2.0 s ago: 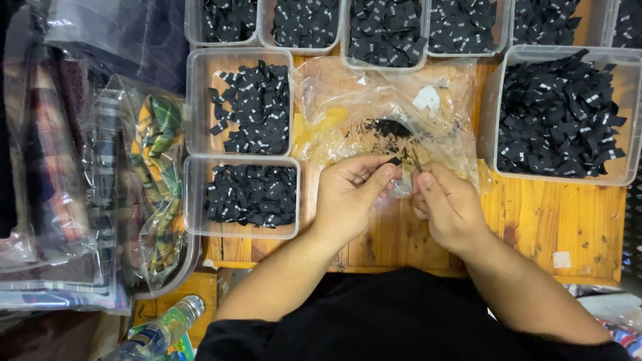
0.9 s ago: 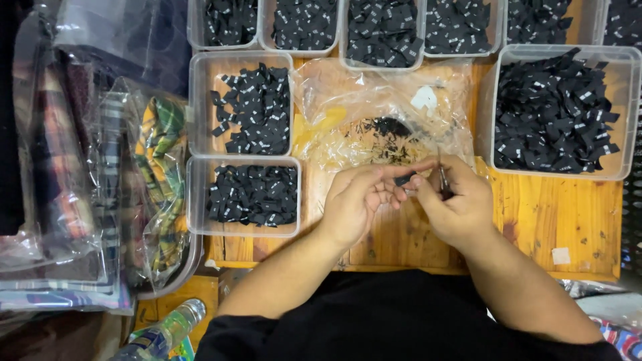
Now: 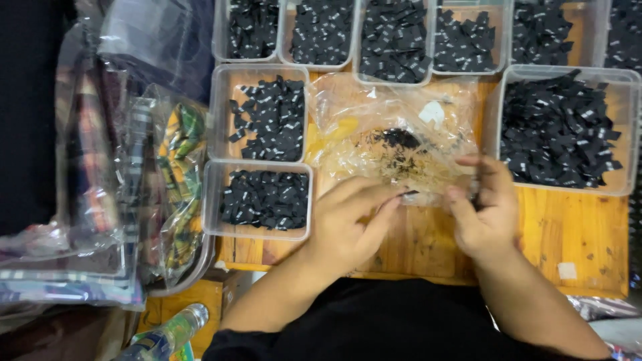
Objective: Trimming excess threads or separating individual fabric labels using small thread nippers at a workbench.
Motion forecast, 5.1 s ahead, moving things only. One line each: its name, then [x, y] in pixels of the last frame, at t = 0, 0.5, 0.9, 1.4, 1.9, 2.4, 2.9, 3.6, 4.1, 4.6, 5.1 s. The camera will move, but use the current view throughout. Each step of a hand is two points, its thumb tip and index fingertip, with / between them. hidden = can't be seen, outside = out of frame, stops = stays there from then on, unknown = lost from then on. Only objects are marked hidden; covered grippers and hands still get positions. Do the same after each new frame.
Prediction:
small black thread nippers: [475, 189] [596, 164] [564, 161] [518, 159] [558, 142] [514, 166] [444, 183] [453, 180] stops
small black fabric label: [409, 194] [254, 146] hidden hidden hidden hidden hidden hidden hidden hidden hidden
small black fabric label: hidden hidden hidden hidden hidden [469, 166] [411, 181] [412, 181] [406, 184] [416, 184] [416, 184]
left hand: [398, 196]/[404, 187] [274, 154]/[279, 135] [364, 179]/[362, 160] [429, 196]/[438, 179] [425, 192]/[440, 179] [423, 191]/[431, 171] [410, 182]/[411, 166] [404, 184]/[404, 167] [409, 185]/[410, 172] [414, 186]/[414, 173] [413, 188]/[414, 176]
right hand: [453, 188]/[465, 163] [560, 161]/[555, 155] [545, 164]/[540, 149] [512, 169]/[515, 157] [542, 153]/[532, 146] [476, 167]/[474, 157] [420, 185]/[412, 172] [429, 182]/[425, 178] [427, 185]/[421, 179] stops

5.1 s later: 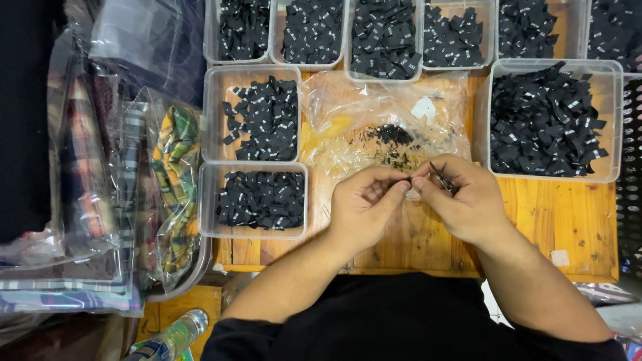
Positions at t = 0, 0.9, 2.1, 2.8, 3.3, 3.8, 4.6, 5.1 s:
small black thread nippers: [443, 178] [403, 182] [405, 186] [408, 178] [414, 185] [434, 185] [438, 176] [434, 179]
small black fabric label: [408, 179] [387, 174] [394, 180] [394, 178] [385, 174] [397, 182] [392, 177] [405, 185]
left hand: [405, 184]/[406, 173] [383, 173]/[385, 170] [393, 184]/[391, 178] [389, 180]/[390, 174] [384, 176]/[384, 168] [401, 186]/[396, 165] [394, 183]/[385, 162] [404, 194]/[389, 175]
right hand: [416, 178]/[413, 174] [405, 191]/[401, 196] [404, 188]/[404, 202] [411, 181]/[408, 193] [405, 190]/[410, 174] [412, 183]/[413, 172] [421, 176]/[426, 157] [414, 182]/[410, 177]

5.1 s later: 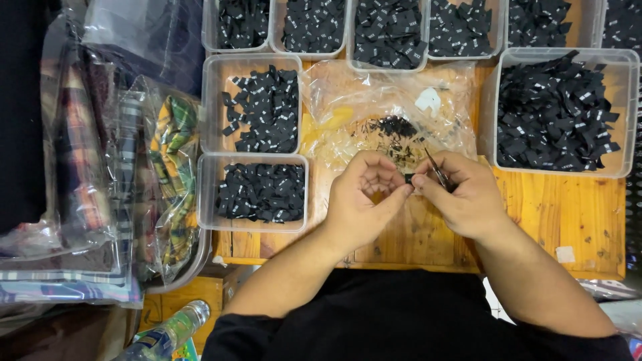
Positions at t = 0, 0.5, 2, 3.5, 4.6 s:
small black thread nippers: [439, 172] [451, 166] [491, 163] [569, 122] [442, 166]
small black fabric label: [409, 178] [410, 175] [240, 32] hidden hidden
left hand: [408, 188]/[394, 168] [406, 185]/[396, 166] [238, 36]/[240, 33] [428, 210]/[433, 203] [401, 170]/[399, 159]
right hand: [419, 176]/[415, 170] [430, 169]/[428, 157] [469, 156]/[463, 162] [537, 126]/[539, 134] [455, 166]/[429, 163]

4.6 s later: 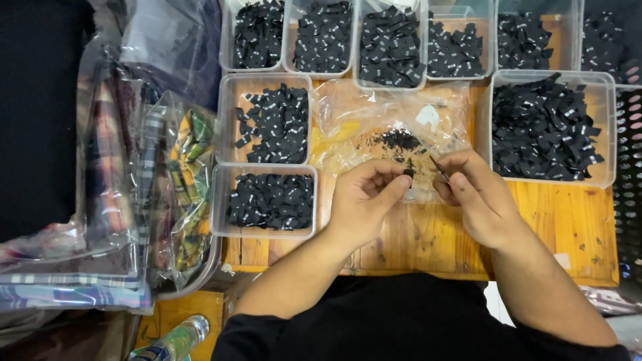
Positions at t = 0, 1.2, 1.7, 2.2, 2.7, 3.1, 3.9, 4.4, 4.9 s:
small black thread nippers: [444, 173] [431, 181] [431, 186] [435, 187] stops
right hand: [456, 172]/[432, 171] [434, 185]/[434, 176] [428, 190]/[431, 179] stops

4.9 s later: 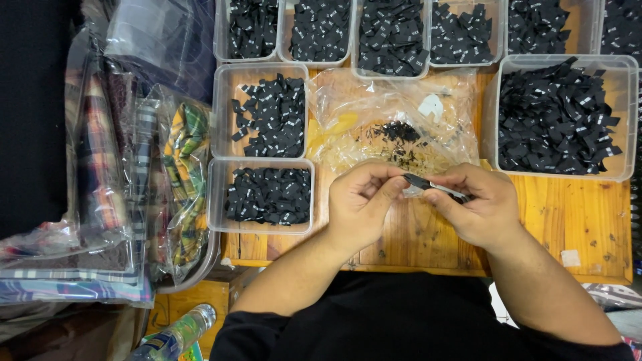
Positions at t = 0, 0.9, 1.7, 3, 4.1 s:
small black fabric label: [405, 176] [408, 177] [405, 176] [395, 165] [390, 160]
left hand: [403, 180]/[404, 172] [405, 179]/[405, 172] [402, 180]/[402, 173] [388, 172]/[393, 161] [387, 167]/[392, 155]

